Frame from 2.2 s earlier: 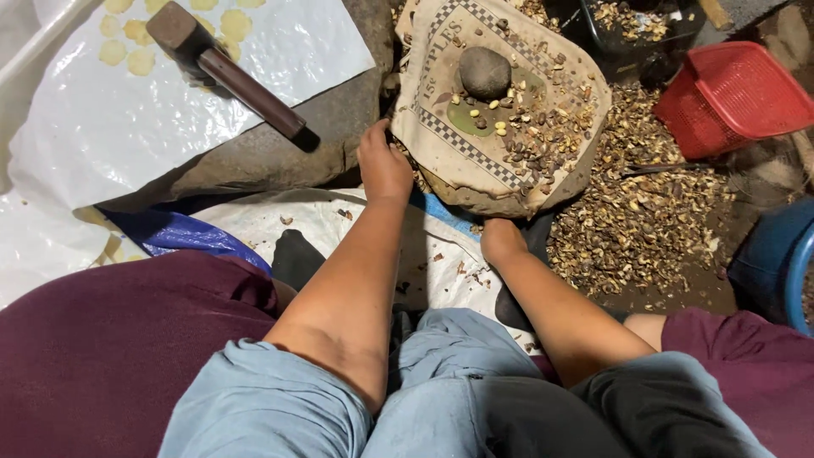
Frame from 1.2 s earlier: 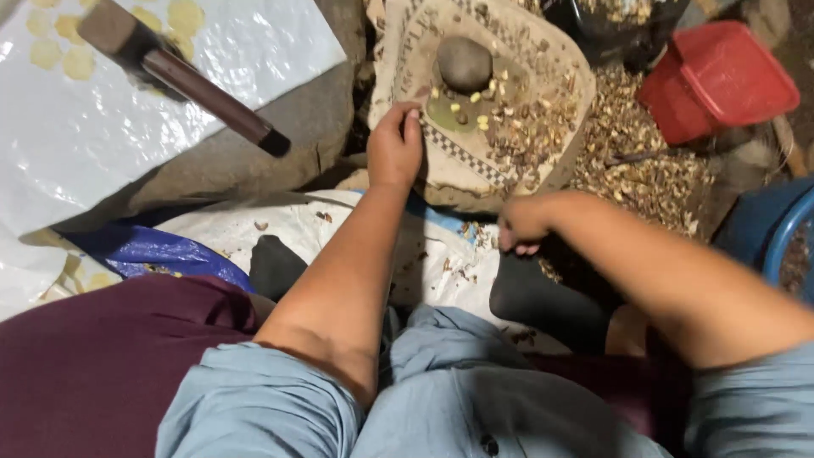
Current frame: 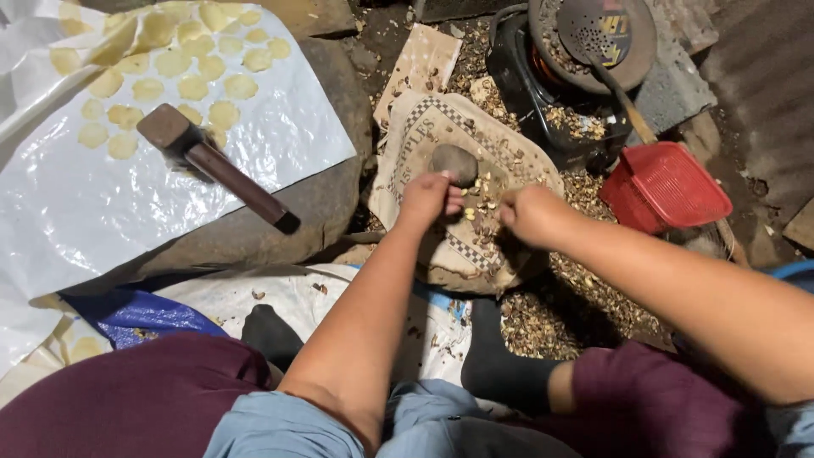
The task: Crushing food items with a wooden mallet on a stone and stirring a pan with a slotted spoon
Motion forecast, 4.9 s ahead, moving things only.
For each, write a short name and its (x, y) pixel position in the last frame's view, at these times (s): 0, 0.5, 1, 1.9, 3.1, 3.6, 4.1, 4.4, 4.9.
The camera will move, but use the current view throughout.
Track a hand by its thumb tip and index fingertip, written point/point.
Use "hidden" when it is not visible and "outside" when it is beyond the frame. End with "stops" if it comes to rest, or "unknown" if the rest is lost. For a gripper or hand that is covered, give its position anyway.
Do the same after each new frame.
wooden mallet: (206, 158) (206, 158) (206, 158) (206, 158) (218, 188) (273, 106) (268, 67) (270, 36) outside
round gray stone: (454, 165) (449, 156) (473, 154) stops
handful of pale yellow kernels: (472, 201) (472, 201) (472, 201) (452, 185) (97, 12) (215, 85) (208, 76) (189, 78) (149, 82)
left hand: (441, 178)/(453, 177) (415, 170)/(420, 174) (430, 191)/(430, 184) (447, 198)/(444, 191) outside (238, 94)/(241, 88) (250, 101)/(246, 94) (225, 105)/(227, 102) (279, 81)/(277, 65)
right hand: (500, 220)/(502, 219) (447, 181)/(443, 141) (479, 179)/(479, 172) (467, 195)/(463, 185) (230, 199)/(257, 176) (270, 126)/(302, 123) (271, 77)/(305, 80) (270, 55)/(306, 63) outside

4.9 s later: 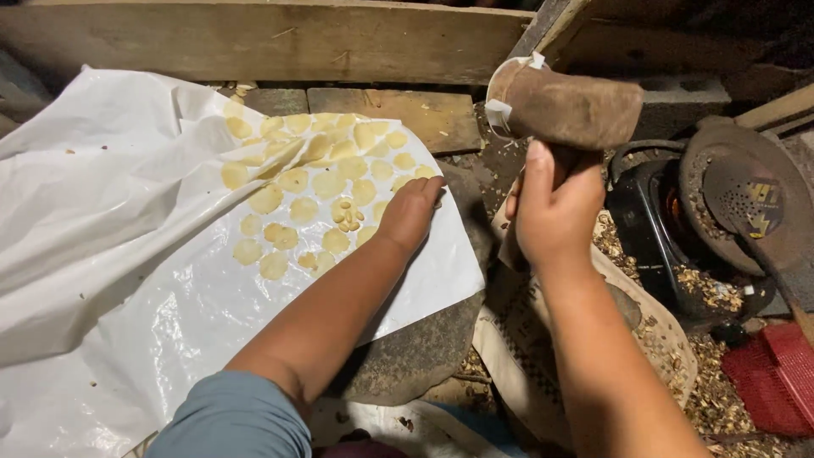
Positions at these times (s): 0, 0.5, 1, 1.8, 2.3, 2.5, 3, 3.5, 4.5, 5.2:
wooden mallet: (557, 137) (474, 176) (584, 165) (490, 203) (595, 172) (482, 231) (475, 224) (442, 226) (454, 195) (462, 219)
left hand: (439, 200)/(442, 184) (369, 216)/(372, 207) (440, 212)/(444, 191) (366, 202)/(372, 197) (441, 213)/(441, 208) (391, 212)/(386, 199) (400, 215)/(399, 209) (386, 223)/(375, 193) (405, 221)/(407, 215) (373, 208)/(372, 209)
right hand: (523, 151)/(523, 170) (452, 192)/(476, 197) (538, 178)/(541, 187) (471, 213)/(493, 210) (544, 187)/(543, 201) (464, 240)/(489, 243) (455, 241)/(477, 243) (434, 234)/(464, 228) (438, 206)/(460, 211) (448, 226)/(464, 233)

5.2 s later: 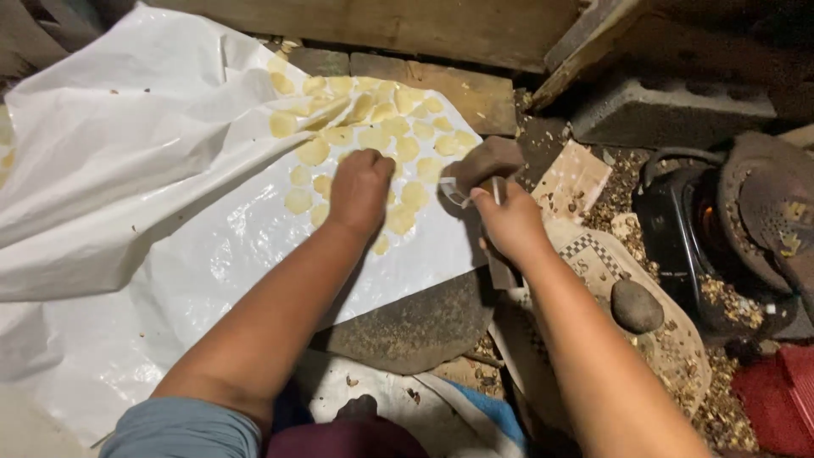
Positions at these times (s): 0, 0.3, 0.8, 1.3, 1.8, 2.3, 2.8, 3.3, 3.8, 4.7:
wooden mallet: (491, 182) (655, 90) (500, 149) (571, 125) (481, 169) (455, 193) (449, 257) (444, 270) (444, 258) (473, 266)
white plastic sheet with flattened chips: (223, 191) (223, 191) (223, 191) (223, 191) (223, 191) (223, 191) (223, 191) (223, 191) (212, 207) (188, 231)
handful of pale yellow kernels: (356, 163) (356, 163) (390, 177) (424, 191) hidden hidden hidden hidden hidden hidden
left hand: (393, 166)/(393, 167) (435, 183)/(439, 161) (367, 159)/(368, 155) (421, 196)/(425, 172) (357, 172)/(337, 138) (364, 179)/(344, 145) (366, 172)/(345, 141) (143, 151)/(40, 107) (103, 244)/(98, 268) (295, 327)/(314, 268)
right hand: (472, 190)/(485, 199) (585, 123)/(588, 130) (466, 172)/(491, 178) (521, 143)/(537, 162) (455, 189)/(480, 195) (442, 207)/(468, 205) (433, 269)/(461, 265) (435, 289)/(457, 272) (437, 278)/(455, 262) (459, 282)/(472, 285)

